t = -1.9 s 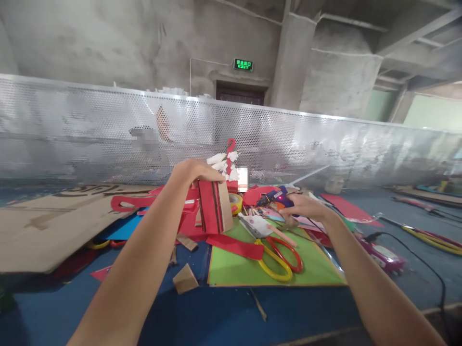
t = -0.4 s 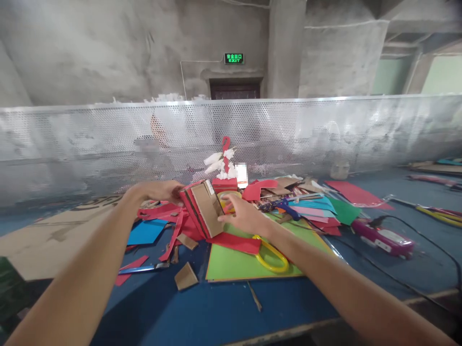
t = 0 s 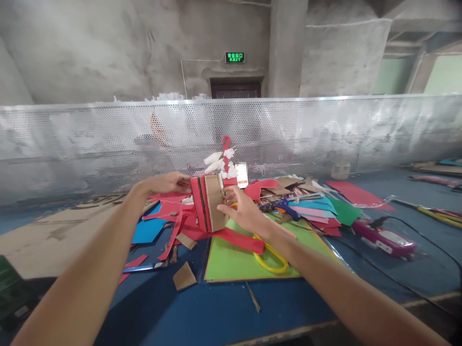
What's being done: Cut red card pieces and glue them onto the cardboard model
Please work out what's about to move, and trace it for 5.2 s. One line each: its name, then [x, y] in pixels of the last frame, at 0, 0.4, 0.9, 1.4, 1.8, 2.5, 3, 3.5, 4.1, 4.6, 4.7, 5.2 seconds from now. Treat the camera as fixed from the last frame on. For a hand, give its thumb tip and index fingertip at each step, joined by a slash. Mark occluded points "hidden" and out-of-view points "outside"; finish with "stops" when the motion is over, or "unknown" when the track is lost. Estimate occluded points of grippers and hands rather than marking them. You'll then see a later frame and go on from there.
red and brown cardboard model: [209, 203] [212, 194] [214, 191] [216, 198] [224, 190] [225, 192] [226, 192] [218, 199] [219, 196] [217, 187] [216, 187] [219, 192]
left hand: [194, 193]/[201, 193] [197, 185]/[207, 181] [197, 181]/[209, 178] [199, 188]/[208, 188] [210, 181]/[213, 181] [208, 185]/[213, 184] [210, 187]/[218, 182] [201, 192]/[206, 192] [202, 190]/[209, 189] [202, 186]/[208, 178] [203, 186]/[210, 177] [199, 193]/[199, 194]
right hand: [217, 207]/[222, 192] [222, 201]/[228, 185] [225, 195]/[230, 183] [221, 203]/[229, 189] [235, 185]/[242, 185] [224, 198]/[234, 174] [224, 196]/[234, 174] [223, 206]/[225, 179] [225, 204]/[228, 177] [226, 205]/[228, 174] [227, 205]/[228, 174] [236, 202]/[226, 182]

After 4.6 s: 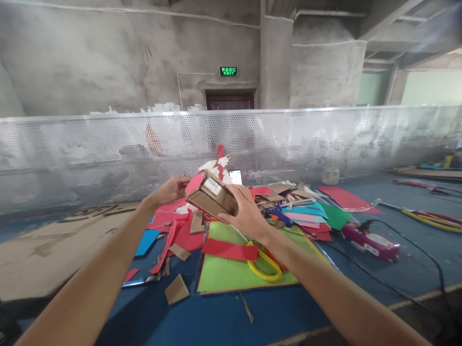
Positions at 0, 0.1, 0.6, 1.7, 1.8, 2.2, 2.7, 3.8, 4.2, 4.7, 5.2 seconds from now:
red and brown cardboard model: [211, 196] [211, 195] [213, 201] [203, 218] [203, 221] [206, 221] [203, 214] [189, 200] [187, 201] [184, 197] [195, 205]
blue hot glue gun: [279, 212] [279, 212] [279, 212] [279, 212] [279, 212] [279, 212] [279, 212] [272, 211] [273, 199] [252, 180] [243, 189]
long red card offcut: [260, 191] [260, 191] [260, 191] [260, 191] [260, 191] [248, 196] [269, 191] [249, 200] [249, 200] [249, 200] hidden
left hand: [196, 195]/[203, 187] [197, 195]/[204, 185] [193, 202]/[194, 203] [182, 209]/[198, 206] [184, 209]/[201, 206] [186, 210]/[203, 206] [181, 211]/[193, 203] [171, 212]/[173, 213] [167, 213]/[171, 213] [169, 208]/[174, 205] [177, 206]/[177, 201]
right hand: [220, 214]/[222, 183] [221, 213]/[222, 183] [230, 210]/[219, 191] [232, 200]/[222, 188] [226, 201]/[221, 192] [252, 183]/[248, 184] [301, 181]/[301, 175] [275, 216]/[284, 212] [273, 203]/[285, 206] [254, 189]/[257, 192] [241, 191]/[245, 208]

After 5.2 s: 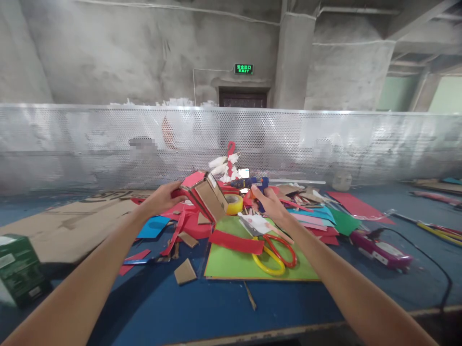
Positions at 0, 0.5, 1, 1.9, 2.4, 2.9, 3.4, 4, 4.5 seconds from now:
red and brown cardboard model: [205, 197] [211, 207] [211, 205] [212, 206] [204, 201] [208, 204] [203, 201] [202, 200] [197, 195]
blue hot glue gun: [254, 185] [253, 184] [251, 185] [254, 182] [251, 188] [254, 183] [250, 188] [250, 188] [249, 192]
left hand: [188, 196]/[188, 191] [195, 201]/[196, 195] [194, 200]/[195, 195] [194, 202]/[198, 195] [189, 199]/[191, 192] [192, 201]/[192, 199] [187, 199]/[187, 195] [185, 199]/[186, 195] [183, 199]/[182, 194]
right hand: [251, 186]/[253, 203] [246, 186]/[252, 203] [244, 186]/[252, 203] [246, 184]/[254, 201] [243, 189]/[253, 206] [244, 185]/[249, 202] [243, 190]/[255, 204] [242, 191]/[251, 208] [242, 196]/[257, 209]

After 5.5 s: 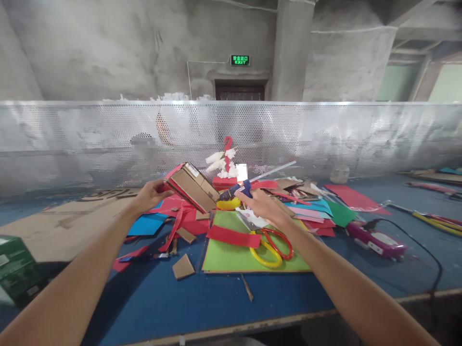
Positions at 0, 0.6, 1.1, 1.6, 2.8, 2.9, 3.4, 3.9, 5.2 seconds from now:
red and brown cardboard model: [191, 187] [193, 188] [194, 188] [197, 192] [203, 195] [205, 196] [202, 195] [205, 197] [193, 186]
left hand: [178, 194]/[177, 188] [179, 193]/[177, 188] [179, 193]/[178, 187] [182, 194]/[180, 192] [186, 195]/[184, 194] [187, 195]/[186, 193] [186, 194]/[185, 193] [187, 195]/[187, 193] [179, 192]/[177, 186]
right hand: [236, 193]/[248, 204] [236, 192]/[247, 203] [237, 193]/[247, 204] [236, 189]/[250, 202] [237, 185]/[246, 202] [238, 183]/[245, 200] [237, 185]/[252, 200] [236, 184]/[249, 200] [238, 188]/[252, 202]

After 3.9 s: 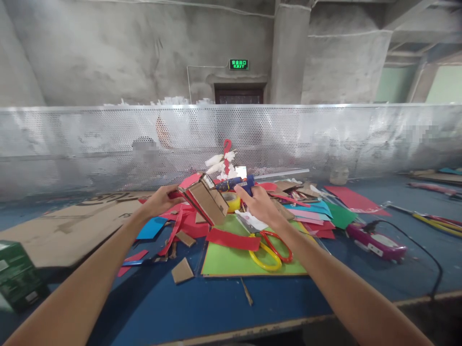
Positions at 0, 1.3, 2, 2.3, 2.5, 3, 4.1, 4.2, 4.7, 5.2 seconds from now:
red and brown cardboard model: [204, 200] [192, 189] [193, 190] [194, 191] [193, 191] [194, 191] [197, 193] stops
left hand: [187, 198]/[186, 196] [179, 195]/[177, 190] [179, 196]/[177, 190] [179, 197]/[178, 191] [179, 197]/[178, 191] [180, 197]/[179, 192] [180, 196]/[180, 192] stops

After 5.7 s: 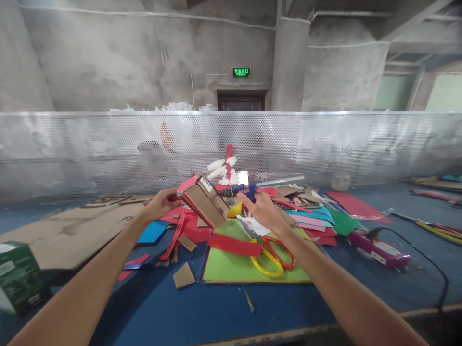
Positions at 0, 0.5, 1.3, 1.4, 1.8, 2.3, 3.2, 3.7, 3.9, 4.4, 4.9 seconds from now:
left hand: [186, 203]/[185, 201] [188, 203]/[188, 200] [192, 206]/[194, 201] [192, 205]/[194, 200] [191, 204]/[192, 202] [191, 204]/[194, 200] [190, 203]/[193, 196] [191, 203]/[194, 197] [191, 202]/[193, 197] [188, 201]/[189, 198] [185, 200]/[185, 197]

